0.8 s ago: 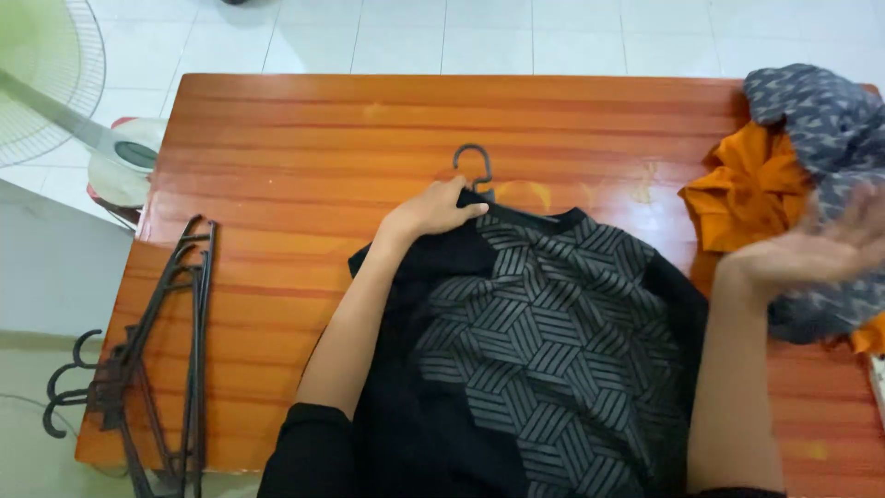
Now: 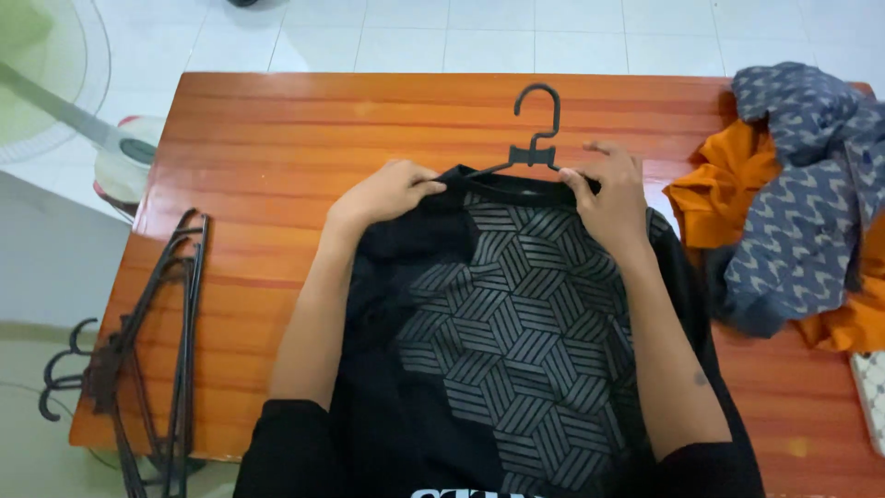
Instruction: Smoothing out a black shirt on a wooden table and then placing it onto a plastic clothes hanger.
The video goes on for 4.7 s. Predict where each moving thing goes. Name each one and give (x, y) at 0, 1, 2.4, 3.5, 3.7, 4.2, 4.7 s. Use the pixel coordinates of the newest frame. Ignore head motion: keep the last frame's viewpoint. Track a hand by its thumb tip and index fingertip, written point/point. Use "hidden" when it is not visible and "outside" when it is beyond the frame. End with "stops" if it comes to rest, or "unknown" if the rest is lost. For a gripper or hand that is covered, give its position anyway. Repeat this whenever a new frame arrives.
black shirt with gray geometric pattern: (514, 346) (507, 335) (314, 155) (492, 137) (476, 130) (494, 144) (505, 131)
black plastic hanger: (532, 156) (614, 141) hidden (517, 240) (486, 209) (498, 251) (459, 234)
left hand: (440, 189)/(435, 190) (412, 166)/(403, 159) (332, 85)/(304, 21) (372, 216)/(388, 212) (350, 218)/(374, 203) (388, 148)/(367, 161) (308, 41)/(316, 16)
right hand: (567, 175)/(574, 173) (642, 171)/(648, 174) unknown

